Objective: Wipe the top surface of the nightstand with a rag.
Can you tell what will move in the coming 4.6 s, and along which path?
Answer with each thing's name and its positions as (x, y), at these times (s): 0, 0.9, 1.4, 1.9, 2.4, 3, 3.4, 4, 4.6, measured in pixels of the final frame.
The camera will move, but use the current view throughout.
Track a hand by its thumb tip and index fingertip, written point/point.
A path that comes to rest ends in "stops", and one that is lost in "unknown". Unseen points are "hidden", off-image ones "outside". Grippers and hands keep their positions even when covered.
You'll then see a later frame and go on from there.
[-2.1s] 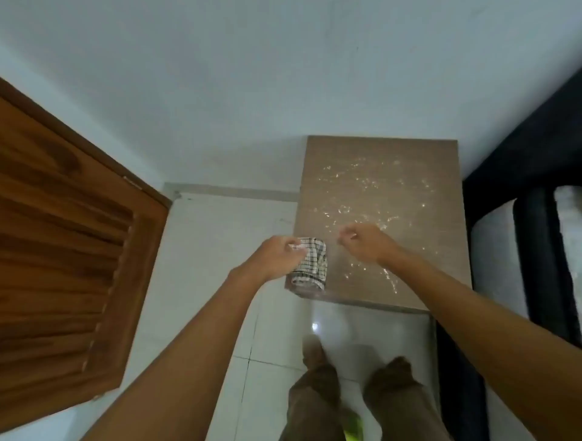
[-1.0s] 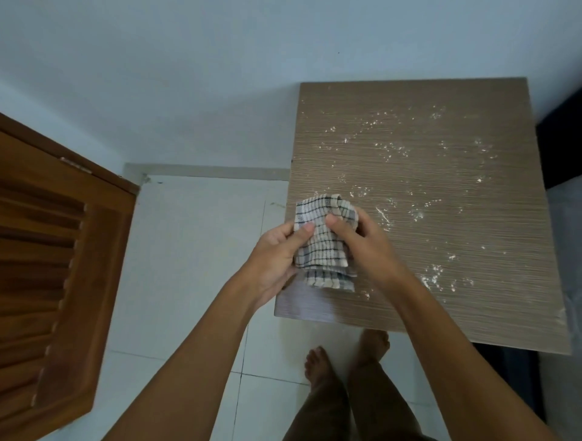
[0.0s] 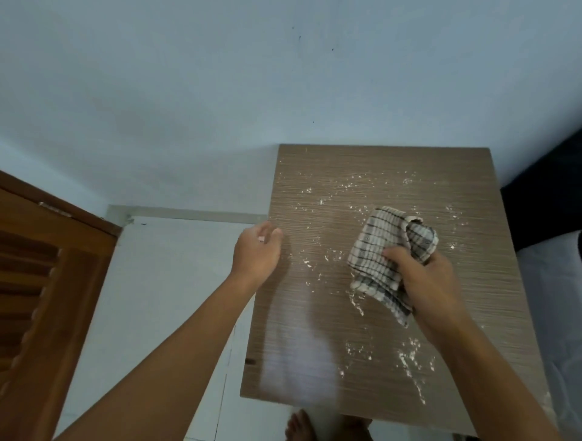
checkered rag: (389, 257) (285, 138) (288, 165) (295, 247) (304, 203) (299, 265) (335, 266) (323, 154) (341, 250)
left hand: (278, 226)/(271, 218) (267, 234)/(269, 234) (267, 233)/(267, 232) (250, 234)/(267, 238) (249, 232)/(269, 236) (240, 229)/(265, 238) (304, 232)/(289, 205) (305, 236)/(290, 207) (288, 235)/(290, 203)
right hand: (385, 249)/(382, 239) (296, 139)/(283, 134) (293, 175)/(275, 157) (301, 263)/(274, 248) (304, 201)/(291, 196) (304, 287)/(280, 268) (343, 267)/(320, 253) (333, 159)/(319, 150) (342, 267)/(321, 249)

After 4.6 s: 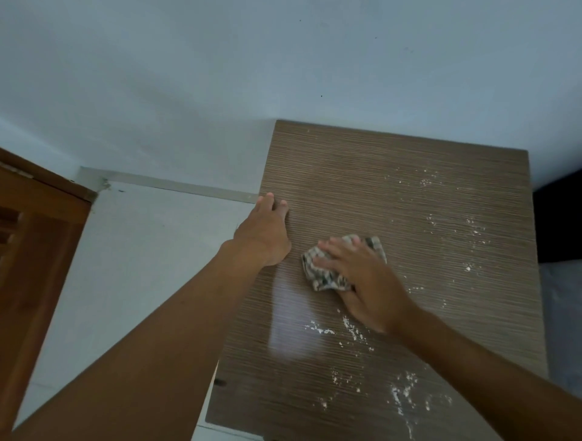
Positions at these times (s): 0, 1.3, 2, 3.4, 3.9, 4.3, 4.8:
checkered rag: (338, 263) (416, 162) (403, 287) (316, 239) (289, 143) (316, 287) (319, 186)
left hand: (277, 235)/(283, 195) (358, 223)/(338, 180) (345, 206)/(335, 179) (259, 198)/(269, 200) (258, 196)/(265, 190) (260, 204)/(272, 203) (265, 211)/(258, 199)
right hand: (337, 283)/(315, 258) (413, 178)/(400, 155) (412, 296)/(391, 270) (328, 242)/(308, 224) (301, 152)/(282, 130) (318, 302)/(298, 285) (334, 192)/(314, 170)

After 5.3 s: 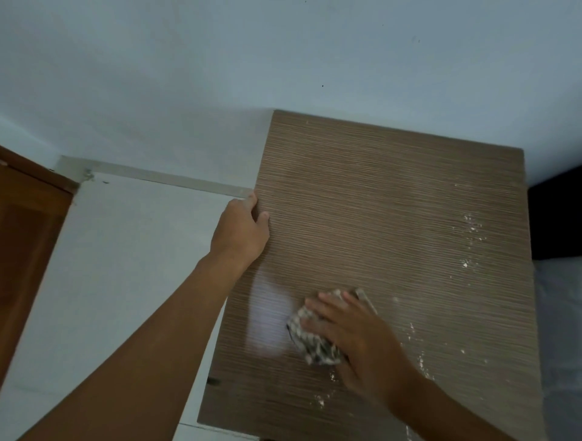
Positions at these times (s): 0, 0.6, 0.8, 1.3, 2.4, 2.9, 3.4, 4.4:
checkered rag: (325, 329) (533, 252) (551, 185) (485, 155) (489, 289) (401, 121) (402, 195) (369, 180)
left hand: (266, 210)/(253, 193) (389, 249)/(377, 209) (402, 241)/(392, 199) (403, 236)/(396, 198) (390, 237)/(393, 197) (393, 236)/(396, 199) (387, 241)/(384, 210) (332, 249)/(338, 208)
right hand: (327, 349)/(301, 317) (535, 246)/(516, 228) (553, 186)/(537, 176) (485, 168)/(476, 146) (488, 292)/(477, 274) (412, 123)/(396, 110) (412, 210)/(386, 192) (379, 196)/(358, 177)

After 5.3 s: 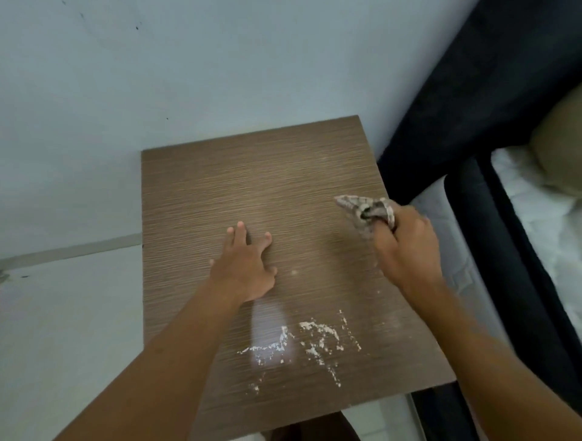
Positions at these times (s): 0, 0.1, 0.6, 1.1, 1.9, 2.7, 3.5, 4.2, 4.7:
checkered rag: (366, 212) (366, 183) (370, 224) (338, 336) (431, 335) (361, 345) (427, 356) (394, 242) (317, 373)
left hand: (275, 265)/(268, 229) (271, 263)/(269, 231) (272, 265)/(268, 230) (275, 266)/(269, 231) (285, 272)/(268, 232) (286, 272)/(268, 234) (286, 270)/(267, 234) (283, 270)/(267, 234) (274, 265)/(269, 233)
right hand: (377, 217)/(370, 229) (374, 190)/(368, 197) (370, 238)/(362, 213) (334, 353)/(326, 318) (422, 354)/(438, 316) (359, 357)/(359, 335) (413, 372)/(407, 324) (407, 258)/(399, 229) (298, 404)/(297, 356)

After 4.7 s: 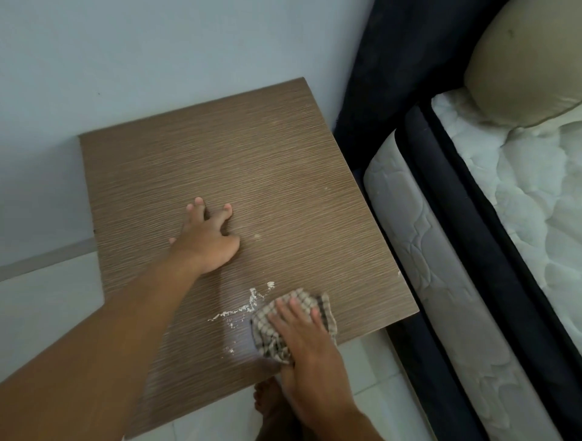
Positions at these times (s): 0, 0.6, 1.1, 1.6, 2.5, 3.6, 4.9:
checkered rag: (289, 326) (325, 148) (257, 291) (309, 122) (289, 178) (222, 268) (232, 366)
left hand: (237, 232)/(229, 203) (236, 234)/(230, 202) (228, 237)/(230, 204) (228, 239)/(230, 203) (230, 231)/(233, 204) (173, 292)/(181, 255) (116, 384)/(117, 370)
right hand: (273, 357)/(268, 312) (328, 144)/(329, 147) (264, 299)/(265, 288) (310, 121)/(305, 126) (292, 189)/(274, 169) (227, 287)/(205, 266) (236, 369)/(213, 361)

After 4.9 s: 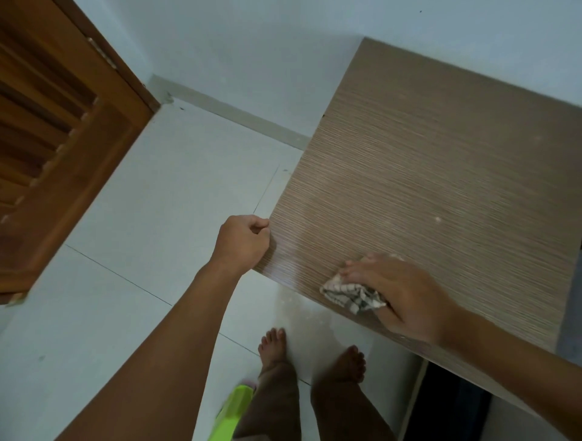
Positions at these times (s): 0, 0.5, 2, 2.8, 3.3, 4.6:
checkered rag: (356, 291) (275, 245) (423, 300) (410, 321) (425, 377) (435, 275)
left hand: (266, 227)/(267, 220) (237, 222)/(259, 232) (337, 260)/(348, 223) (334, 259)/(349, 224) (336, 258)/(348, 223) (324, 232)/(339, 212)
right hand: (359, 295)/(343, 275) (278, 265)/(260, 250) (411, 308)/(422, 277) (394, 333)/(398, 301) (432, 387)/(424, 357) (410, 279)/(429, 253)

